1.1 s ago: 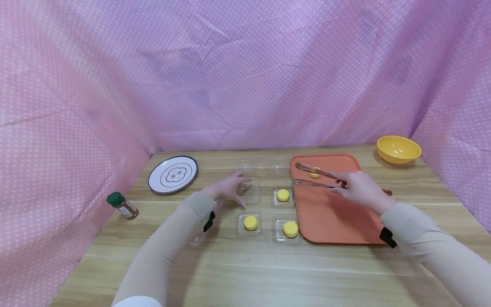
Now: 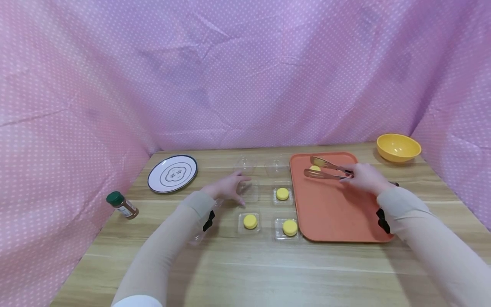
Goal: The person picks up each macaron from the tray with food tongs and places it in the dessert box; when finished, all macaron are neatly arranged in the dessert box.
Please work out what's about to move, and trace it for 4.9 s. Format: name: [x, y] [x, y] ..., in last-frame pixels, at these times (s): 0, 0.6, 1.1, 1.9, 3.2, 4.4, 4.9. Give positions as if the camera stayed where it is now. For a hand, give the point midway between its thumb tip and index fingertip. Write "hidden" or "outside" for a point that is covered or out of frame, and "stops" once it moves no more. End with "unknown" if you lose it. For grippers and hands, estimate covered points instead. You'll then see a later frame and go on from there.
metal food tongs: [350, 175] [349, 176] [349, 177] [340, 173] [295, 180] [283, 184] [283, 184]
yellow macaron: [315, 171] [315, 170] [313, 172] [301, 167] [259, 181] [249, 188] [249, 191]
right hand: [339, 175] [343, 183] [342, 184] [330, 173] [287, 182] [275, 187] [275, 187]

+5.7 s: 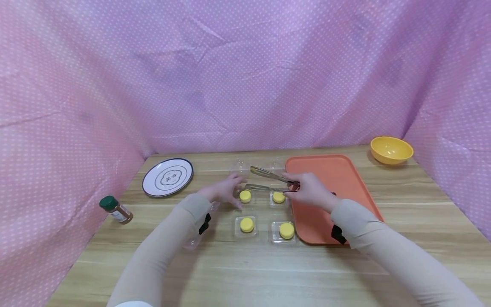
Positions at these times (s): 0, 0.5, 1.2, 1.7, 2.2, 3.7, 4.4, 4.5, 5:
metal food tongs: [291, 185] [317, 181] [382, 186] [396, 196] [401, 202] stops
left hand: [244, 196] [243, 196] [243, 197] [243, 197] [243, 196] [242, 193] [223, 198] [219, 202] [204, 218]
right hand: [282, 184] [309, 177] [372, 179] [390, 189] [400, 196] [404, 187] [364, 192] [358, 194] [331, 199]

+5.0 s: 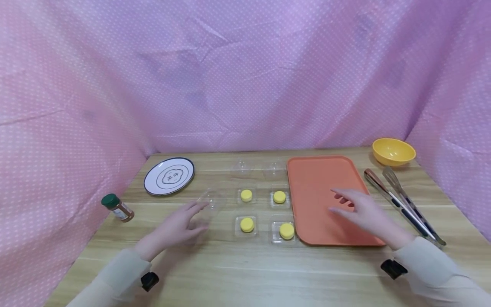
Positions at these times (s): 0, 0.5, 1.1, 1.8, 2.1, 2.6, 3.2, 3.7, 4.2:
clear plastic dome lid: [192, 235] [192, 235] [190, 234] [180, 227] [173, 214] [195, 203] [238, 198] [258, 203] [264, 205]
left hand: [205, 217] [201, 235] [199, 234] [182, 224] [174, 210] [193, 197] [233, 195] [249, 198] [257, 201]
right hand: [332, 200] [310, 202] [292, 206] [284, 211] [283, 212] [280, 208] [266, 208] [265, 211] [270, 211]

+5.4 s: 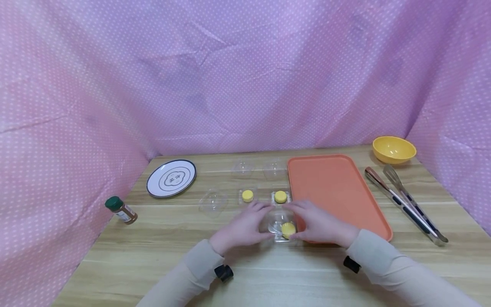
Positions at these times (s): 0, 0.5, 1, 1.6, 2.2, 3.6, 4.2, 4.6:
left hand: [274, 222] [276, 227] [276, 230] [276, 233] [275, 229] [222, 196] [216, 198] [215, 199]
right hand: [284, 225] [286, 229] [288, 232] [287, 234] [286, 233] [285, 225] [284, 223] [284, 215]

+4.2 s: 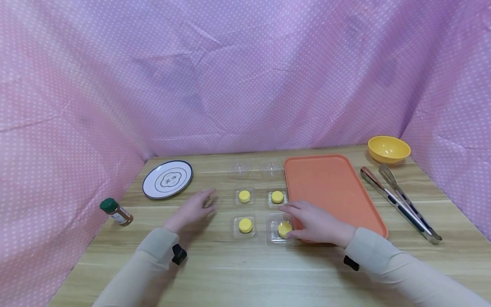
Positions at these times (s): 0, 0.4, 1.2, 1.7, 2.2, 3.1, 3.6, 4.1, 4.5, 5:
clear plastic dome lid: [211, 202] [212, 201] [211, 197] [209, 190] [220, 183] [253, 183] [264, 185] [267, 186] [274, 189] [277, 191]
left hand: [213, 199] [212, 200] [209, 193] [203, 184] [215, 179] [246, 179] [255, 180] [260, 185] [265, 191] [269, 193]
right hand: [281, 223] [281, 215] [281, 210] [277, 207] [278, 200] [272, 189] [269, 189] [273, 190] [277, 191] [281, 194]

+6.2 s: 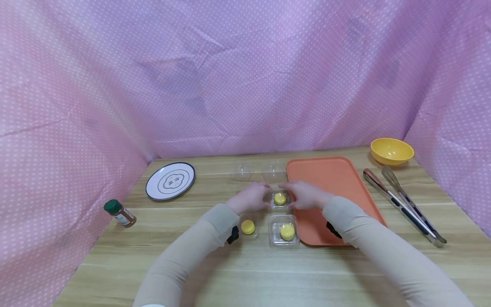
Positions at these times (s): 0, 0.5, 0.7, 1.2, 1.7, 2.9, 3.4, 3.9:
left hand: [272, 200] [272, 200] [272, 200] [270, 196] [258, 183] [252, 174] [251, 174] [243, 174]

